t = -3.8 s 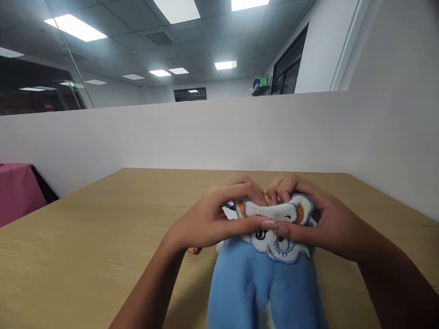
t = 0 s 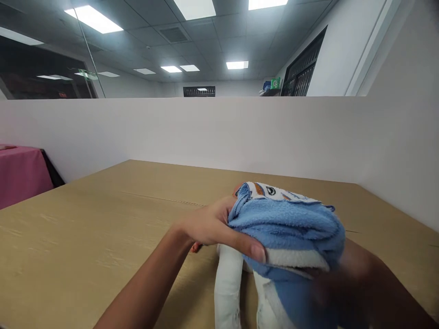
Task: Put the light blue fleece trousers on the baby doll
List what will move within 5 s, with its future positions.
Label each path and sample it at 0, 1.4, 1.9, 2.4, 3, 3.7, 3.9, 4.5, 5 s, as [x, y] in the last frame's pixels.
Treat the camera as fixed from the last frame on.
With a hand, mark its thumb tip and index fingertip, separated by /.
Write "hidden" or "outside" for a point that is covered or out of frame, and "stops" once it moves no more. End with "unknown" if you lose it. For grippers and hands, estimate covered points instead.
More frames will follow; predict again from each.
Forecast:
light blue fleece trousers: [288, 251] [251, 311] outside [241, 314] [247, 293] [259, 310] [262, 316] [262, 309] [263, 301]
left hand: [257, 276]/[277, 230] [234, 310]/[229, 272] outside/[215, 302] [213, 314]/[208, 278] [216, 284]/[218, 257] [267, 292]/[264, 256] [265, 316]/[261, 288] [245, 304]/[266, 278] [248, 292]/[261, 282]
right hand: [304, 292]/[257, 231] [253, 299]/[247, 284] outside/[231, 297] outside/[229, 292] [258, 313]/[248, 259] [283, 294]/[258, 263] outside/[266, 301] outside/[271, 312] [296, 309]/[272, 296]

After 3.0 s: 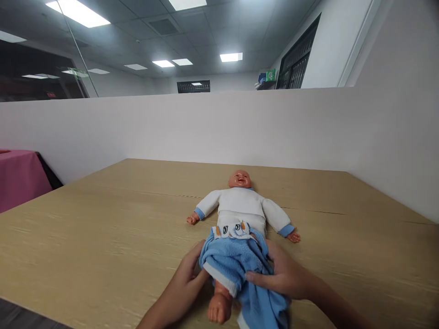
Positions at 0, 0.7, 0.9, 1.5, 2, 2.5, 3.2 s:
light blue fleece trousers: [241, 265] [250, 275] [253, 279] [254, 276] [255, 271] [261, 272] [260, 276]
left hand: [215, 259]/[216, 239] [256, 260]/[256, 234] [254, 276]/[252, 258] [239, 272]/[258, 253] [242, 264]/[254, 257] [234, 278]/[251, 276] [239, 286]/[256, 282]
right hand: [251, 279]/[243, 239] [270, 262]/[251, 241] [283, 292]/[258, 270] [292, 305]/[263, 280] [282, 273]/[264, 268] [275, 247]/[262, 247] [282, 271]/[258, 265]

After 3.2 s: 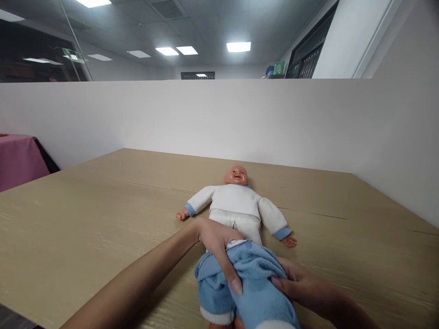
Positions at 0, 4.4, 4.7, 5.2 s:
light blue fleece trousers: [247, 285] [258, 291] [253, 284] [243, 271]
left hand: [221, 296]/[242, 292] [259, 304]/[259, 271] [230, 284]/[233, 253] [214, 257]/[215, 241]

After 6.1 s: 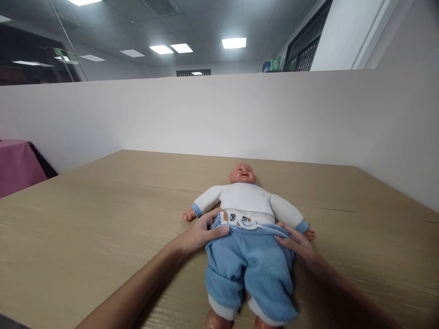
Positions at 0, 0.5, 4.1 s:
light blue fleece trousers: [250, 260] [249, 247] [246, 249]
left hand: [230, 229]/[234, 220] [227, 202]/[224, 206] [219, 201]/[221, 202]
right hand: [276, 237]/[274, 237] [267, 212]/[268, 215] [275, 215]/[268, 208]

